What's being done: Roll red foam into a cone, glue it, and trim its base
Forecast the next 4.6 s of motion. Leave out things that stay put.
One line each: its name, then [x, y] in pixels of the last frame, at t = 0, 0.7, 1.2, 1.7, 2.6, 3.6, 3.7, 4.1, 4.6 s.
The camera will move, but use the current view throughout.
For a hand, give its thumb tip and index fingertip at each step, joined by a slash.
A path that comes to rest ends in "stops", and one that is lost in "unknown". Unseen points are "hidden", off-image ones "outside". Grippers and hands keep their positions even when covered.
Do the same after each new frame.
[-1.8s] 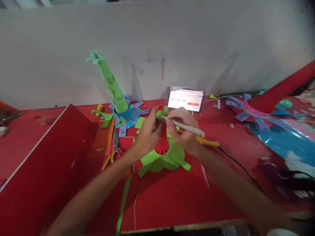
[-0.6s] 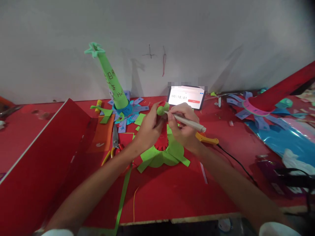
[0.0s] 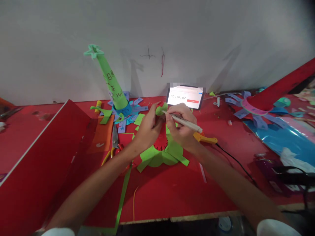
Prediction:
red cone with green heart and flower base: [160, 139] [161, 139] [161, 139] [161, 139] [161, 137] [168, 142] stops
white pen: [184, 122] [187, 120] [187, 120] [186, 120] hidden [213, 130] [212, 130] [213, 136] [198, 145]
left hand: [167, 115]/[169, 108] [165, 116]/[167, 108] [167, 115]/[167, 111] [167, 114]/[168, 107] [167, 116]/[165, 113] [181, 121]/[179, 110] [181, 122]/[179, 109] [180, 123]/[175, 109] [177, 124]/[177, 115]

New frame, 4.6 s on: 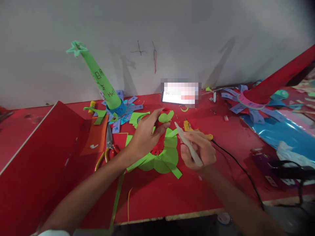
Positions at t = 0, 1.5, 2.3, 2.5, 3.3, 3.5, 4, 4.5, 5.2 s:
red cone with green heart and flower base: [159, 142] [161, 144] [161, 145] [161, 145] [161, 146] [161, 146] [158, 138] [154, 129] [132, 106]
white pen: [188, 144] [180, 145] [183, 145] [183, 145] [182, 145] [182, 145] [190, 134] [189, 127] [185, 129]
left hand: [168, 123]/[169, 113] [165, 129]/[172, 117] [168, 126]/[172, 119] [168, 126]/[171, 120] [166, 126]/[172, 117] [166, 126]/[172, 116] [166, 125]/[164, 112] [158, 118]/[155, 103] [135, 97]/[127, 90]
right hand: [183, 146]/[185, 134] [176, 145]/[171, 138] [179, 144]/[175, 135] [179, 144]/[175, 135] [177, 144]/[173, 136] [177, 144]/[173, 137] [184, 135]/[185, 126] [184, 128]/[184, 121] [180, 130]/[179, 123]

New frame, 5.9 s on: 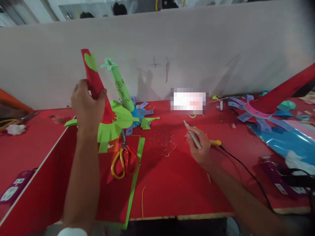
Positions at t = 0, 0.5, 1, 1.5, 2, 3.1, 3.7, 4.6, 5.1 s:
red cone with green heart and flower base: [102, 102] [101, 101] [111, 112] stops
white pen: [193, 135] [190, 136] [186, 139] [171, 144] [170, 146] stops
left hand: [104, 92]/[95, 86] [102, 97]/[94, 94] [106, 91]/[106, 87] [130, 136]/[137, 136] [135, 137]/[141, 138] [141, 132]/[142, 137] [131, 127]/[136, 135] [126, 124]/[129, 136] [124, 124]/[129, 135]
right hand: [188, 135]/[187, 129] [186, 137]/[185, 131] [182, 140]/[177, 136] [174, 146]/[165, 144] [174, 146]/[164, 145] stops

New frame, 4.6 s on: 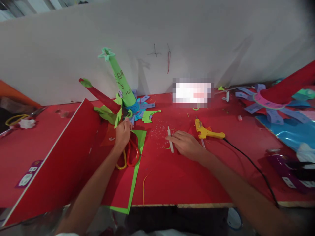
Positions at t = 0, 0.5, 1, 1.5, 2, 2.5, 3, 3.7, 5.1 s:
left hand: [127, 118]/[130, 129] [124, 117]/[130, 128] [140, 125]/[140, 119] [138, 131]/[145, 130] [139, 129]/[145, 131] [137, 131]/[142, 133] [133, 135]/[136, 133] [136, 131]/[143, 129] [146, 133]/[144, 131]

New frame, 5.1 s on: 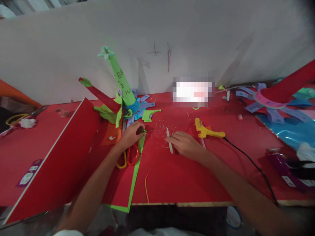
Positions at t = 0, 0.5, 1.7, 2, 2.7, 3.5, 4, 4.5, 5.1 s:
left hand: [146, 132]/[144, 130] [146, 132]/[143, 131] [146, 132]/[144, 130] [147, 131]/[143, 131] [132, 130]/[137, 127] [132, 129]/[137, 127] [135, 128]/[138, 127] [142, 129]/[141, 126] [136, 128]/[140, 121]

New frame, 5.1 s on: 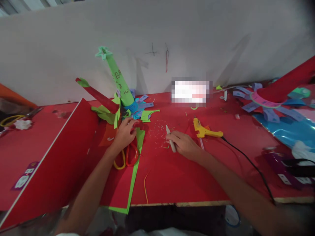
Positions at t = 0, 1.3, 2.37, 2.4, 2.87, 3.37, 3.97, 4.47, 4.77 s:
white pen: [171, 139] [138, 130] [159, 117] [163, 115] [192, 118] [197, 119] [196, 118] [186, 119] [186, 119]
red foam sheet: [119, 178] [120, 187] [131, 154] [135, 152] [164, 140] [169, 152] [165, 144] [164, 148] [162, 146]
scissors with yellow and red handles: [125, 151] [125, 151] [113, 134] stops
left hand: [135, 128]/[139, 122] [133, 156]/[140, 152] [116, 151]/[123, 141] [116, 150]/[123, 141] [140, 142]/[143, 132] [154, 121]/[148, 109] [148, 115]/[145, 115] [152, 118]/[149, 121] [147, 115]/[144, 119]
right hand: [171, 141]/[166, 141] [137, 133]/[138, 129] [151, 120]/[157, 118] [154, 118]/[160, 116] [188, 128]/[188, 123] [190, 123]/[191, 119] [191, 127]/[179, 122] [180, 130]/[175, 126] [176, 133]/[172, 124]

